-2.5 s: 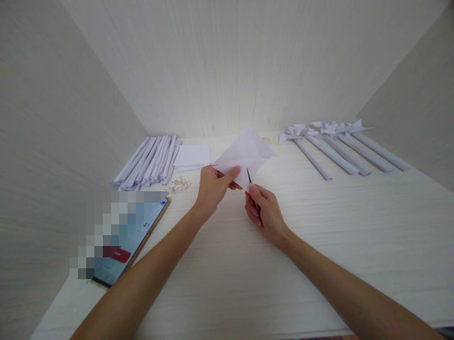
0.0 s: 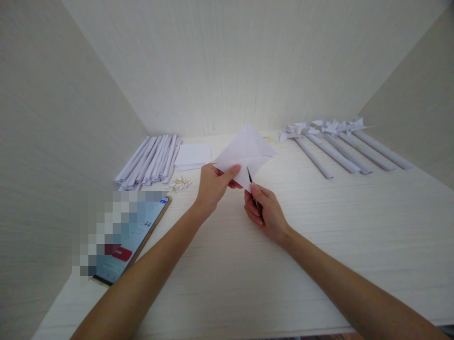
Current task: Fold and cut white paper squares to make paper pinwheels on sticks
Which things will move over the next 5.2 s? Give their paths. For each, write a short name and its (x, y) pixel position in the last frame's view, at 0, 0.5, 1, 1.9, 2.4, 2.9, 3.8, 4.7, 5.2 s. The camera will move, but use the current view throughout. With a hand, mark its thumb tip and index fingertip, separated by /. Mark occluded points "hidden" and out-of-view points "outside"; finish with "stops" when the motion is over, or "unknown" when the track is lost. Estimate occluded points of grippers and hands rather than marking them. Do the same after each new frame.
creased white paper square: (245, 155) (246, 158) (246, 158) (244, 157) (246, 159) (245, 159) (246, 159) (232, 167) (229, 174)
left hand: (243, 164)/(239, 172) (244, 165)/(240, 173) (243, 167)/(240, 171) (244, 165)/(240, 163) (244, 166)/(241, 166) (244, 166)/(241, 164) (244, 165)/(242, 164) (229, 175)/(226, 172) (226, 184)/(224, 180)

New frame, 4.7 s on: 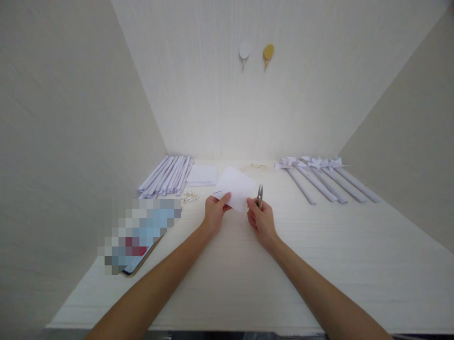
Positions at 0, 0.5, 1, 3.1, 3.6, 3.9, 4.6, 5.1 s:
creased white paper square: (236, 187) (232, 192) (231, 197) (245, 206) (245, 207) (237, 198) (217, 188) (220, 189)
small metal thread snips: (260, 196) (250, 213) (247, 208) hidden (227, 175) (242, 181) stops
left hand: (233, 193)/(230, 190) (230, 198)/(228, 196) (240, 205)/(237, 202) (245, 222)/(248, 205) (245, 222)/(248, 203) (240, 211)/(240, 196) (226, 196)/(221, 188) (230, 198)/(226, 191)

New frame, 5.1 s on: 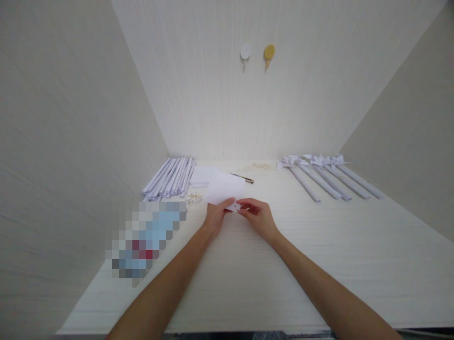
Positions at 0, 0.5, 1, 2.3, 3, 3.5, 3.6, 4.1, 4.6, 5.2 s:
creased white paper square: (225, 189) (228, 189) (229, 190) (209, 186) (208, 185) (214, 185) (218, 187) (229, 191) (231, 192) (224, 186)
small metal thread snips: (246, 179) (246, 179) (246, 179) (239, 177) (237, 177) (246, 180) (253, 189) (262, 202) (258, 205) (257, 203)
left hand: (235, 198)/(230, 191) (238, 200)/(232, 196) (239, 200)/(233, 195) (221, 191)/(215, 186) (221, 191)/(214, 186) (225, 193)/(219, 190) (229, 195)/(223, 191) (240, 201)/(234, 197) (241, 202)/(236, 200) (236, 197)/(230, 194)
right hand: (237, 211)/(236, 204) (239, 205)/(241, 206) (239, 205)/(247, 205) (241, 178)/(243, 175) (239, 178)/(243, 178) (247, 183)/(247, 186) (246, 193)/(246, 198) (245, 206)/(249, 209) (244, 206)/(247, 214) (255, 200)/(246, 205)

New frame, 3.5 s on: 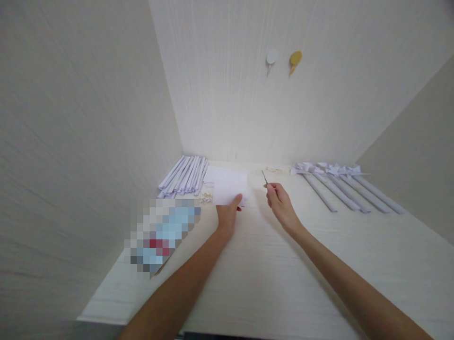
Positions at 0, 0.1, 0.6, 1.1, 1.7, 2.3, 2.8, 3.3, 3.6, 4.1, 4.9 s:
creased white paper square: (231, 186) (234, 188) (246, 193) (248, 194) (241, 188) (236, 188) (237, 188) (237, 189) (237, 188) (236, 188) (233, 186)
small metal thread snips: (267, 183) (275, 193) (284, 207) (280, 210) (281, 207) (264, 219) (264, 216) (264, 216) (264, 216) (264, 216) (270, 210)
left hand: (241, 195)/(234, 191) (246, 197)/(239, 193) (258, 204)/(250, 200) (259, 205)/(252, 203) (253, 200)/(246, 197) (249, 197)/(246, 195) (251, 198)/(248, 198) (252, 198)/(249, 197) (252, 199)/(249, 197) (252, 199)/(248, 196) (249, 197)/(242, 193)
right hand: (264, 186)/(263, 190) (265, 196)/(263, 201) (263, 210)/(265, 213) (262, 210)/(263, 218) (276, 205)/(263, 208) (255, 215)/(250, 222) (256, 215)/(252, 222) (257, 214)/(252, 221) (257, 215)/(253, 222) (257, 214)/(254, 222) (258, 213)/(255, 213)

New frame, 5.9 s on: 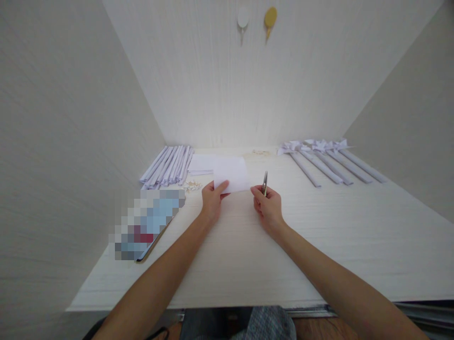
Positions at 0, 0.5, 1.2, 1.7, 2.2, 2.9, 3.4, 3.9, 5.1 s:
creased white paper square: (231, 175) (230, 179) (227, 177) (228, 178) (229, 177) (231, 178) (232, 179) (216, 177) (218, 177)
small metal thread snips: (265, 184) (274, 183) (251, 189) (251, 190) (252, 189) (253, 189) (254, 189) (239, 197) (240, 199)
left hand: (230, 181)/(227, 180) (238, 186)/(230, 177) (237, 185)/(230, 180) (238, 185)/(231, 180) (239, 185)/(233, 181) (241, 186)/(234, 181) (242, 188)/(237, 183) (228, 180)/(225, 177) (232, 181)/(228, 182)
right hand: (251, 187)/(255, 192) (257, 181)/(261, 186) (239, 194)/(243, 201) (241, 195)/(242, 197) (240, 192)/(244, 197) (241, 192)/(247, 199) (241, 193)/(248, 198) (237, 196)/(235, 204) (238, 198)/(236, 206)

